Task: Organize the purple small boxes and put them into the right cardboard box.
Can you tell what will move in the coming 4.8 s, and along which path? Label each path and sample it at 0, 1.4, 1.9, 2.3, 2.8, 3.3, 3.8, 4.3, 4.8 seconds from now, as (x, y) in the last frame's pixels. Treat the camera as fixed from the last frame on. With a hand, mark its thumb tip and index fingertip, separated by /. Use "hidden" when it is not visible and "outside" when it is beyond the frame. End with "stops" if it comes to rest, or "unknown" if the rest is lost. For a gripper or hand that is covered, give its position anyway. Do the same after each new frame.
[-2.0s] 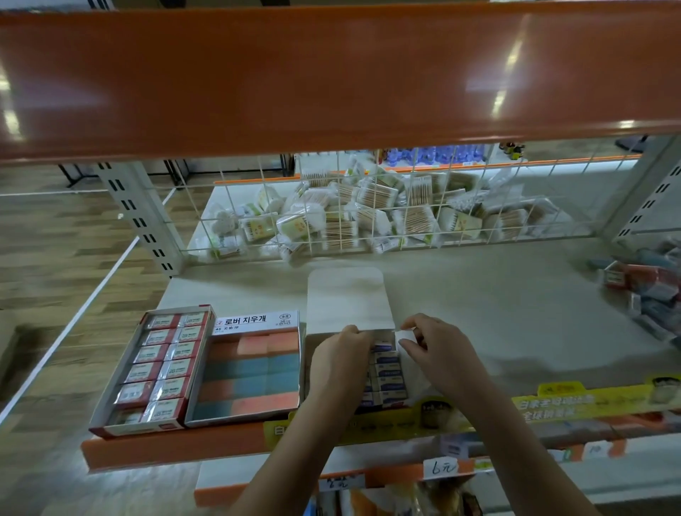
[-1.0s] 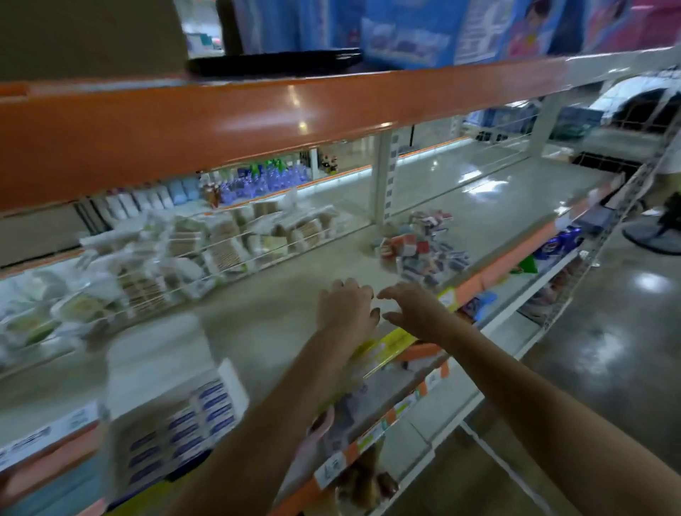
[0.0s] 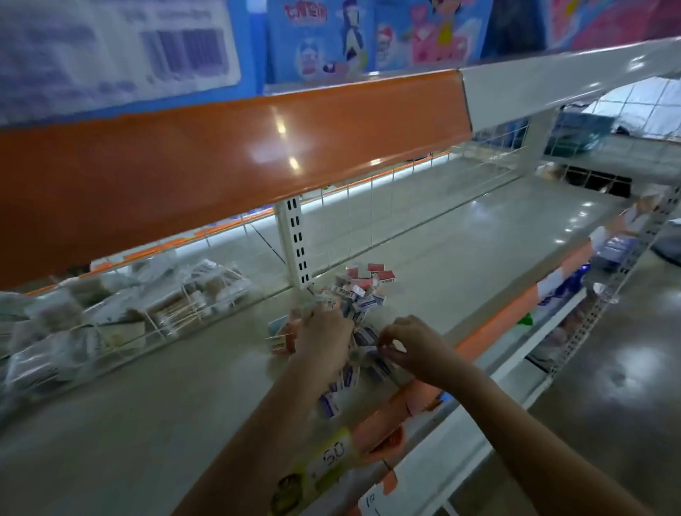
small purple and white box: hidden (219, 483) outside outside outside outside outside outside outside
small purple and white box: hidden (258, 446) outside outside outside outside outside outside outside
left hand: (331, 334)/(342, 324) (215, 487)/(195, 470) unknown
right hand: (377, 344)/(376, 339) (268, 450)/(258, 436) outside outside outside outside outside outside outside

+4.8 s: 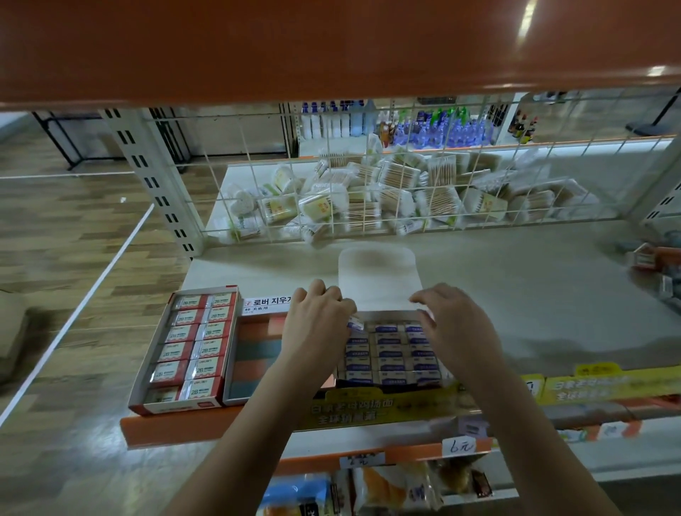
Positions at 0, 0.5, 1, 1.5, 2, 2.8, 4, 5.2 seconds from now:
left hand: (352, 310)/(354, 301) (354, 312)/(357, 309) (355, 315)/(353, 317) (347, 310)/(346, 320) (344, 312)/(347, 322) (627, 336)/(603, 308) outside outside
right hand: (417, 306)/(409, 294) (432, 308)/(425, 302) (429, 307)/(425, 304) (427, 305)/(422, 302) (425, 305)/(419, 306) (662, 344)/(661, 314) outside outside

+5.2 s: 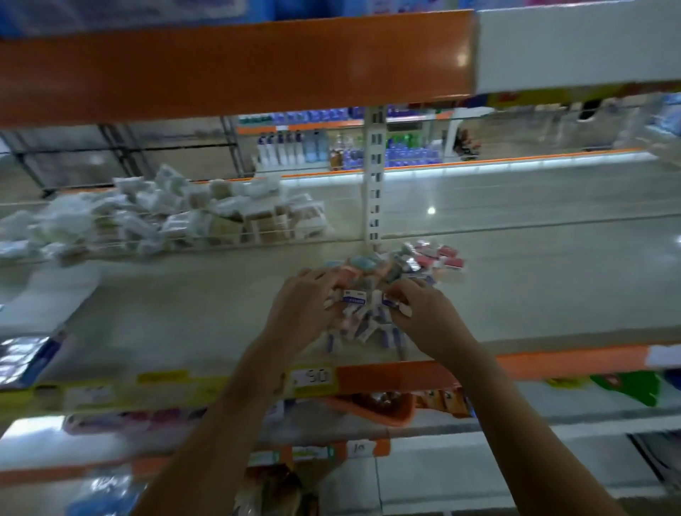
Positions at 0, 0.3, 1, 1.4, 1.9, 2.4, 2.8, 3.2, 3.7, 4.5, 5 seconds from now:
small purple and white box: (353, 297) (209, 333) outside outside (6, 324) (15, 333) (26, 335) hidden hidden hidden hidden
small purple and white box: (395, 304) (242, 324) outside (43, 330) (55, 338) (58, 336) (62, 334) (62, 334) (62, 334) hidden hidden
left hand: (347, 299)/(346, 278) (197, 337)/(198, 320) outside outside outside/(7, 308) (8, 323)/(23, 312) (23, 324)/(32, 317) (25, 310)/(40, 309) (169, 330)/(185, 317) (382, 326)/(396, 311) (395, 324)/(400, 317)
right hand: (385, 306)/(382, 291) (240, 329)/(238, 318) outside (35, 333)/(39, 323) (40, 329)/(44, 324) (52, 320)/(53, 320) (61, 320)/(66, 315) (55, 319)/(77, 310) (200, 356)/(222, 338) (417, 333)/(429, 315) (417, 296)/(429, 287)

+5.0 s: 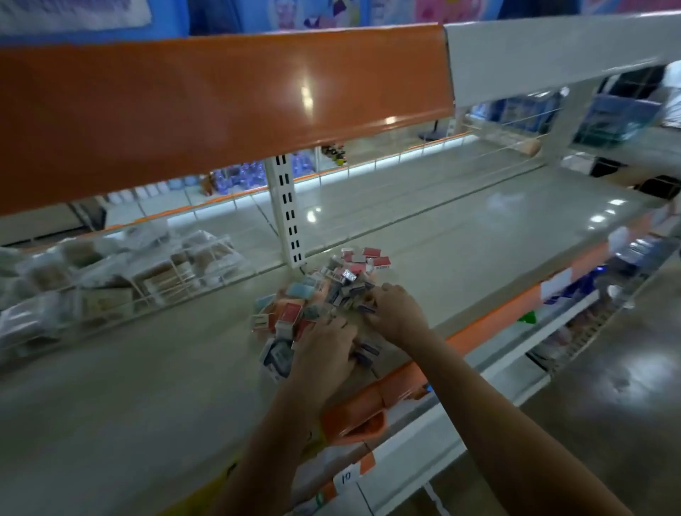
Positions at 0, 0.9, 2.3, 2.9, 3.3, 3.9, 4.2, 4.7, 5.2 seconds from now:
small purple and white box: hidden (321, 378) outside outside outside outside hidden hidden hidden
small purple and white box: (366, 305) (314, 340) outside outside outside hidden hidden hidden hidden
left hand: (355, 343)/(358, 334) (317, 387)/(305, 372) outside outside outside outside outside outside outside
right hand: (363, 306)/(369, 293) (308, 350)/(302, 322) outside outside outside outside outside outside outside/(18, 509)

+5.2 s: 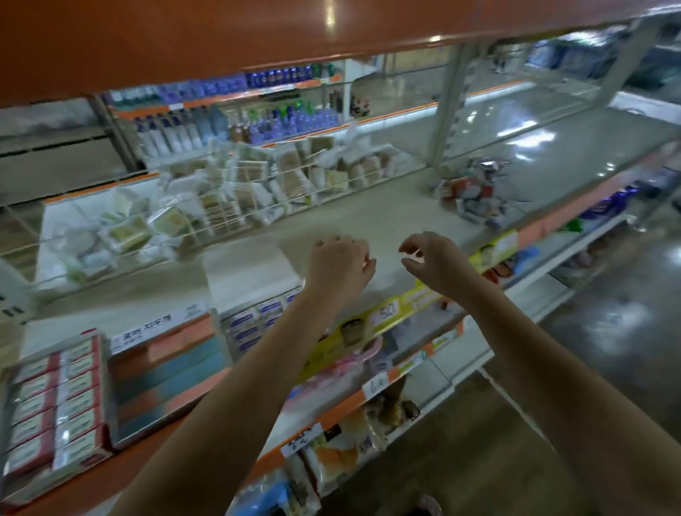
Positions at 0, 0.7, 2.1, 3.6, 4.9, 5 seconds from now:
small purple and white box: hidden hidden (512, 185) (268, 344) (247, 325) (247, 326)
small purple and white box: hidden hidden (530, 178) (284, 315) (273, 314) (273, 314)
left hand: (373, 253)/(361, 254) (538, 223)/(516, 214) (521, 184)/(508, 174) (279, 344)/(265, 333) (240, 314)/(236, 305) (242, 313)/(237, 305)
right hand: (403, 258)/(401, 247) (553, 235)/(547, 225) (534, 179)/(528, 174) (294, 310)/(283, 304) (269, 308)/(266, 304) (271, 308)/(265, 303)

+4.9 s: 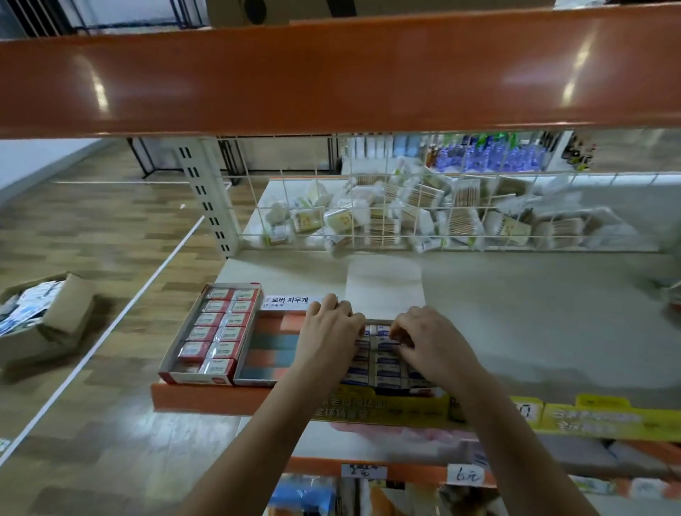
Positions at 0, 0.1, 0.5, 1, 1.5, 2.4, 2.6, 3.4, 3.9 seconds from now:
small purple and white box: (389, 343) (389, 343) (413, 336) hidden hidden hidden hidden hidden hidden
small purple and white box: hidden hidden hidden hidden hidden hidden hidden outside (491, 436)
small purple and white box: hidden hidden hidden hidden hidden hidden hidden outside (533, 401)
left hand: (361, 327)/(361, 316) (363, 327)/(362, 317) (386, 328)/(380, 312) (603, 365)/(595, 340) outside outside outside outside (486, 451)/(470, 433)
right hand: (389, 336)/(388, 330) (390, 336)/(387, 329) (398, 332)/(395, 321) (618, 379)/(614, 349) outside outside outside outside (545, 407)/(547, 397)

